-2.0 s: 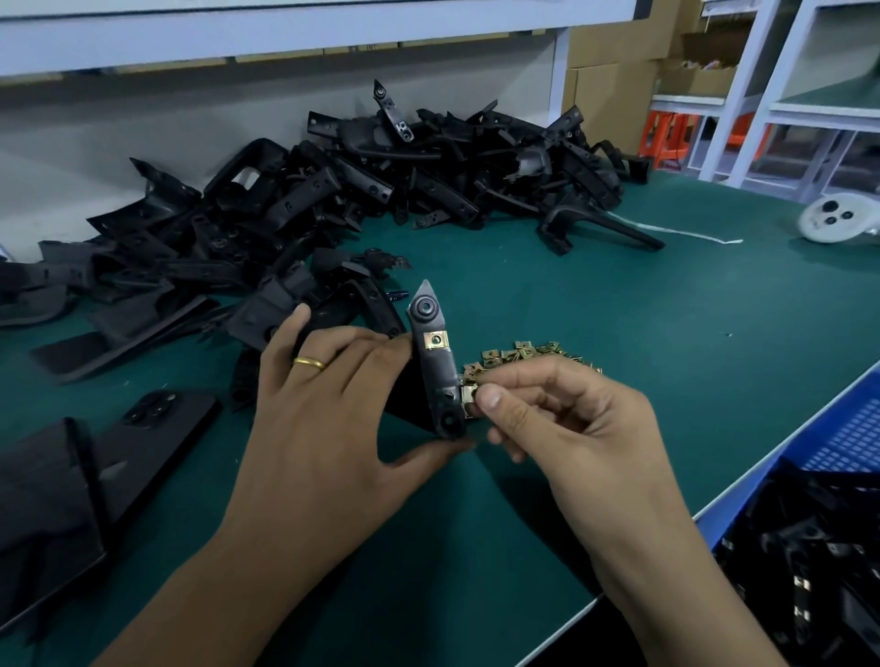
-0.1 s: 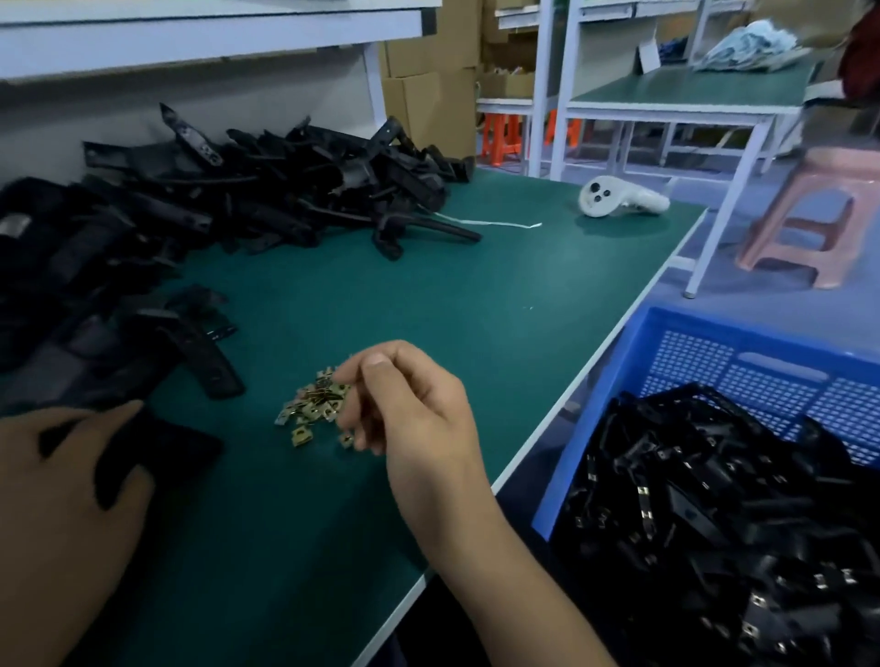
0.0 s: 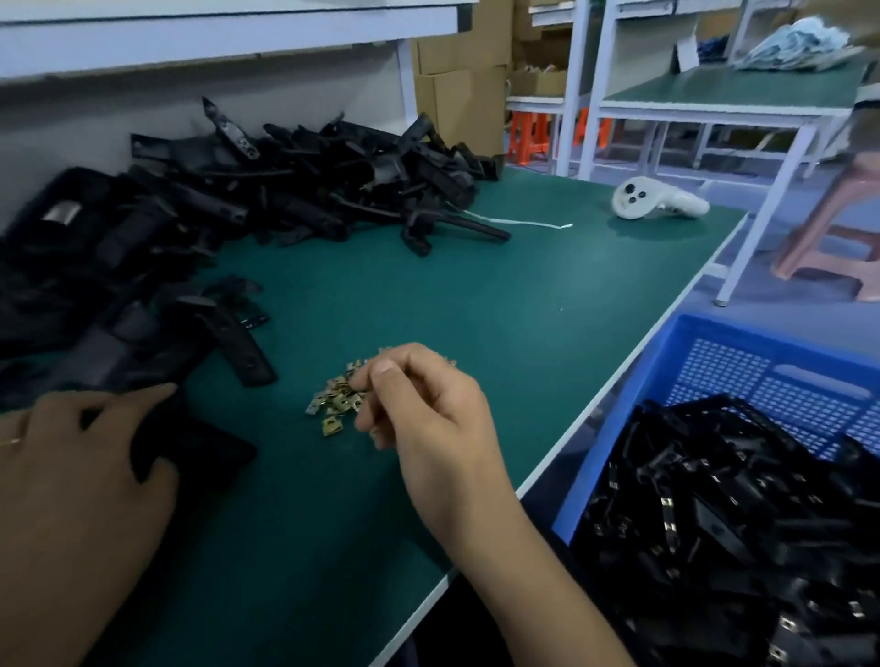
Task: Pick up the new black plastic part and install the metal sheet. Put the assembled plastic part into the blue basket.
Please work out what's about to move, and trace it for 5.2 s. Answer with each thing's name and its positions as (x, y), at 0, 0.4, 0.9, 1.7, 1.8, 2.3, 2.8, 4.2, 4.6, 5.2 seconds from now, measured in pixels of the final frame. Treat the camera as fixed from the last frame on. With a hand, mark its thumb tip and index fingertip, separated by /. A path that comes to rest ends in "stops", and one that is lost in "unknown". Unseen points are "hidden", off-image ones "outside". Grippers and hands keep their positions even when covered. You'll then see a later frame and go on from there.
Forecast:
black plastic part: (193, 440) (91, 400) (133, 434) (221, 475) (228, 470) (260, 478) (284, 440) (283, 459) (281, 467) (286, 451)
brass metal clip: hidden (361, 435) (314, 441) (323, 443) (319, 433) (338, 389) (311, 396) (303, 428) (301, 438) (303, 417)
left hand: (142, 470)/(149, 398) (94, 382)/(72, 363) (156, 395)/(33, 376) (186, 439)/(189, 443) (191, 440)/(215, 425) (231, 493)/(279, 400) (262, 464)/(269, 370) (269, 461)/(290, 400) (268, 458)/(299, 404) (267, 452)/(282, 375)
right hand: (383, 367)/(358, 397) (370, 377)/(356, 391) (320, 430)/(313, 415) (346, 451)/(318, 435) (336, 438)/(316, 432) (347, 389)/(349, 385) (327, 402)/(327, 396) (327, 426)/(317, 388) (317, 429)/(282, 386) (327, 415)/(311, 376)

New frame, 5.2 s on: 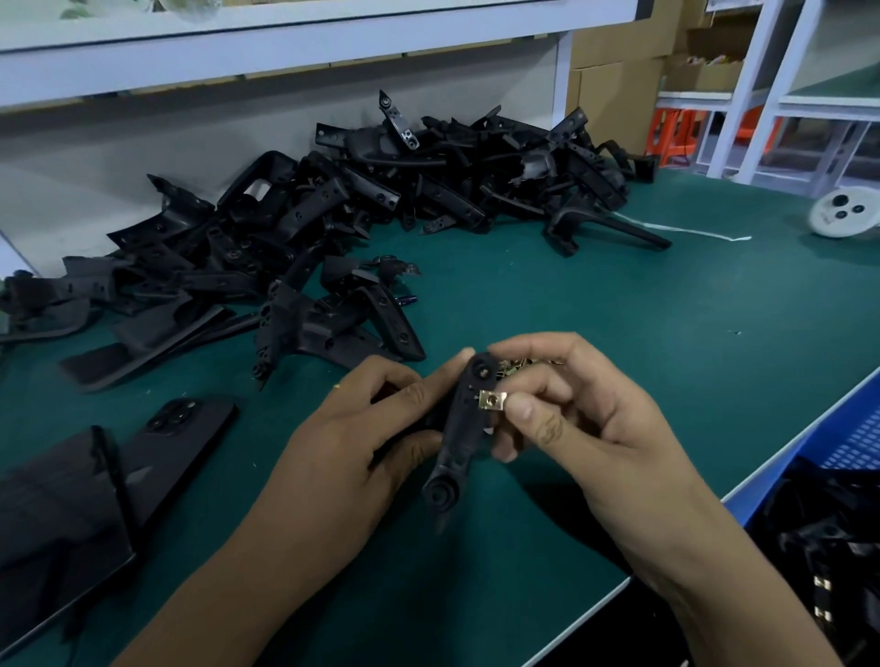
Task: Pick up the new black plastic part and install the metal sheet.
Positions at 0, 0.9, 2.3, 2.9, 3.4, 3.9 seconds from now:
black plastic part: (459, 429) (474, 414) (479, 441) (422, 375) (417, 379) (438, 386)
brass metal clip: (492, 400) (501, 381) (494, 401) (428, 340) (423, 343) (446, 348)
brass metal clip: hidden hidden hidden (486, 427) (485, 423) (487, 400)
left hand: (442, 426)/(464, 355) (450, 430)/(469, 343) (464, 443)/(481, 374) (399, 393)/(409, 325) (394, 408)/(401, 332) (413, 400)/(415, 320)
right hand: (514, 403)/(498, 361) (519, 390)/(519, 386) (514, 402)/(516, 382) (516, 389)/(509, 385) (487, 427)/(488, 423) (501, 414)/(495, 393)

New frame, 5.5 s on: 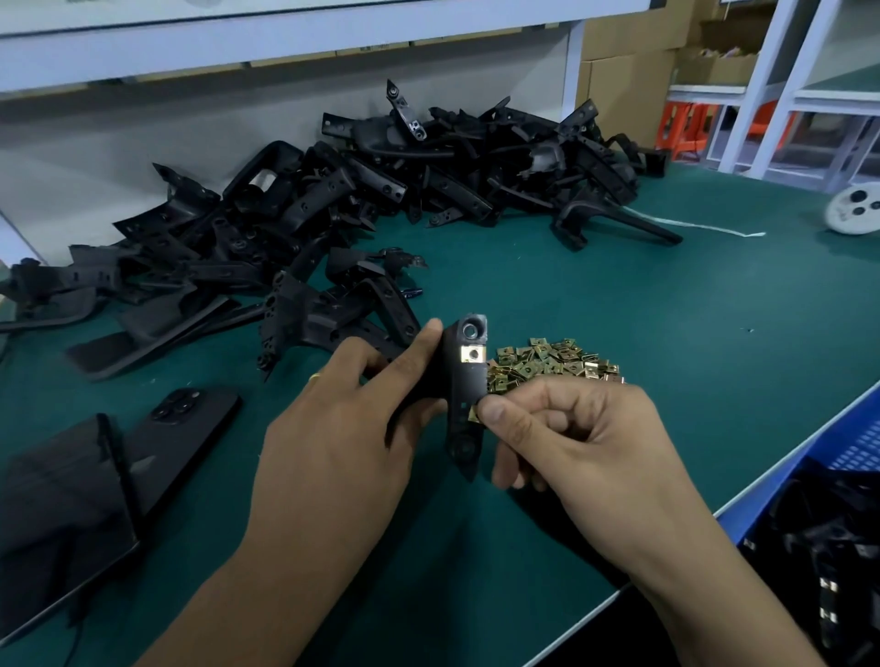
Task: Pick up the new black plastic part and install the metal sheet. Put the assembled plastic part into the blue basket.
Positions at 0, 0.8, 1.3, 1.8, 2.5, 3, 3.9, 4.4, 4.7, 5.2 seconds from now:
black plastic part: (311, 323) (311, 323) (311, 323) (311, 323) (314, 327) (323, 320) (281, 348) (378, 377) (423, 412) (460, 433)
brass metal clip: hidden hidden hidden hidden hidden hidden hidden (468, 421) (492, 396) (494, 400)

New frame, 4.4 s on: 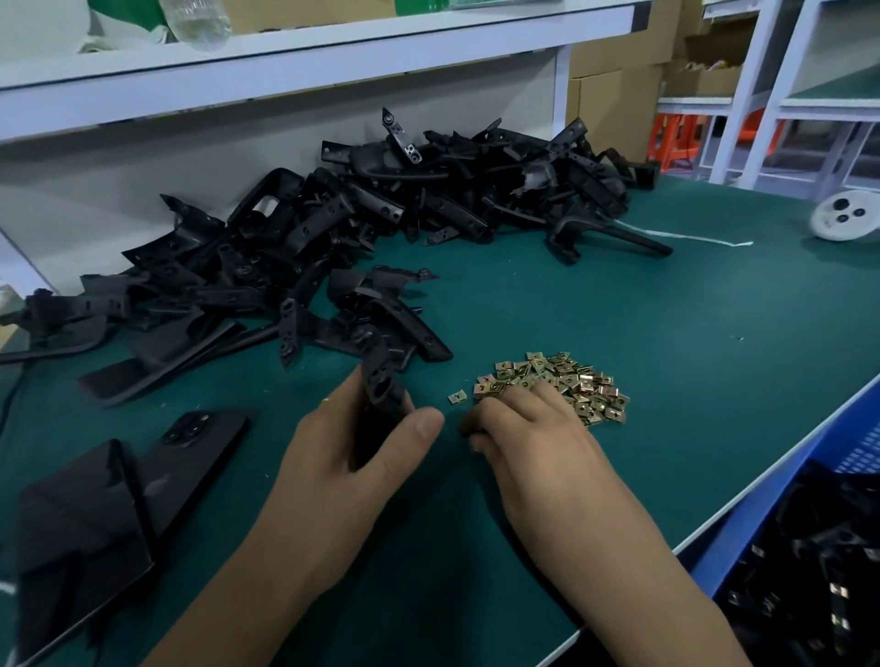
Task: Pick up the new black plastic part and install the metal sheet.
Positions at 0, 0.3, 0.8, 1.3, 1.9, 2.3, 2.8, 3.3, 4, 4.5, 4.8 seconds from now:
black plastic part: (380, 396) (425, 428) (460, 447) (468, 452) (469, 464) (404, 423) (428, 416) (455, 395) (457, 396) (459, 408) (470, 407)
brass metal clip: (467, 436) (489, 412) (490, 416) (493, 428) (475, 429) (398, 378) (431, 380) (451, 371) (453, 371) (457, 386) (467, 387)
brass metal clip: hidden hidden hidden hidden hidden (520, 440) (529, 429) (487, 404) (482, 422) (471, 442) (463, 446)
left hand: (441, 419)/(416, 415) (455, 491)/(437, 439) (486, 525)/(468, 420) (488, 524)/(494, 421) (484, 532)/(480, 429) (453, 468)/(427, 408) (464, 465)/(438, 405) (482, 463)/(431, 388) (477, 464)/(437, 383) (473, 480)/(441, 390) (480, 486)/(443, 390)
right hand: (479, 442)/(468, 435) (500, 404)/(516, 398) (501, 406)/(516, 402) (503, 412)/(508, 396) (495, 435)/(498, 411) (566, 392)/(564, 404) (526, 441)/(533, 436) (502, 407)/(496, 419) (491, 410)/(495, 441) (479, 432)/(492, 462) (470, 435)/(487, 466)

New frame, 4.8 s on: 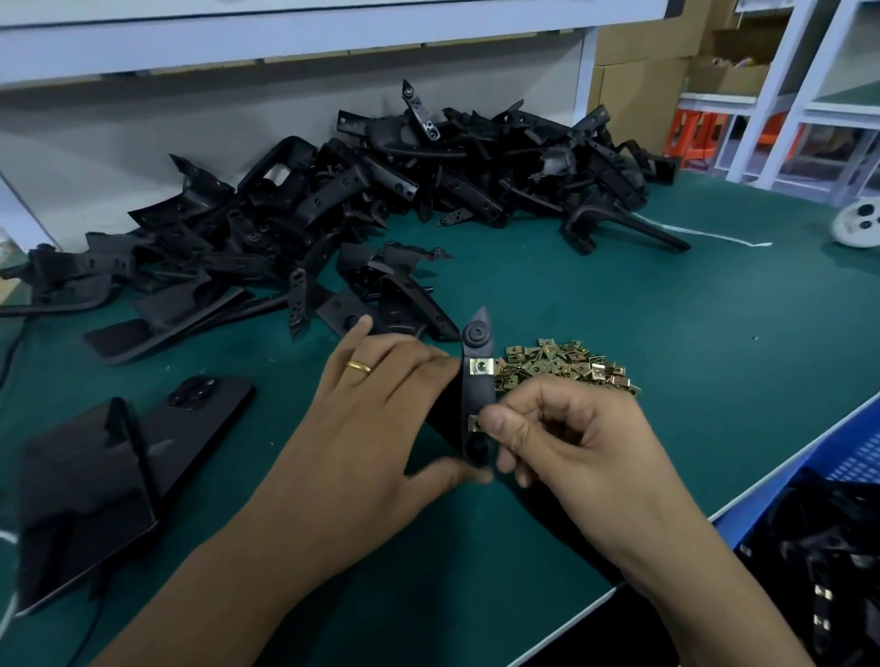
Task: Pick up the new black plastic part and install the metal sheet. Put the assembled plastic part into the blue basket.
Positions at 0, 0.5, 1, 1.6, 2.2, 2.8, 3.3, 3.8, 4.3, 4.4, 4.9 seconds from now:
black plastic part: (415, 301) (415, 301) (415, 301) (415, 301) (414, 308) (315, 247) (403, 382) (435, 391) (332, 334) (338, 332) (422, 382)
black plastic part: hidden hidden hidden hidden hidden (374, 289) (311, 304) stops

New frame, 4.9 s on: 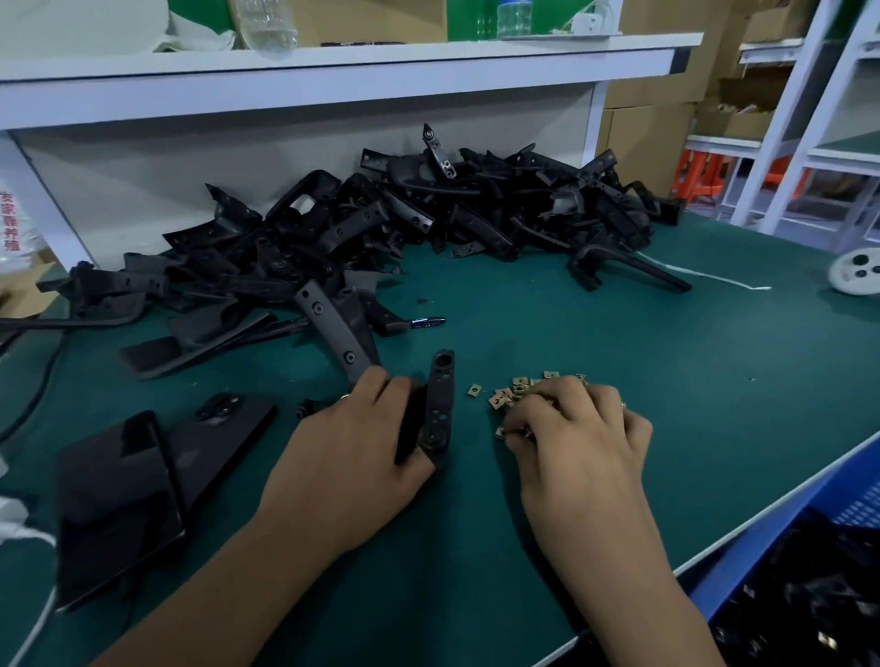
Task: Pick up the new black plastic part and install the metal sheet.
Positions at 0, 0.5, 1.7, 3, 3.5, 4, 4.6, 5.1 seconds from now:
black plastic part: (433, 408) (465, 428) (477, 437) (450, 409) (469, 417) (470, 421) (500, 443) hidden
brass metal clip: (503, 432) (512, 404) (511, 414) (456, 380) (479, 382) (479, 386) (516, 405) hidden
brass metal clip: hidden hidden hidden (492, 438) (493, 429) (486, 439) (505, 459) hidden
left hand: (434, 439)/(417, 401) (441, 435)/(448, 368) (457, 447)/(478, 371) (424, 426)/(428, 352) (442, 423)/(446, 348) (439, 422)/(449, 353) (478, 426)/(486, 358) unknown
right hand: (520, 441)/(510, 435) (523, 410)/(507, 400) (524, 423)/(523, 418) (497, 447)/(500, 445) (504, 440)/(499, 430) (496, 449)/(493, 438) (505, 424)/(514, 438) unknown

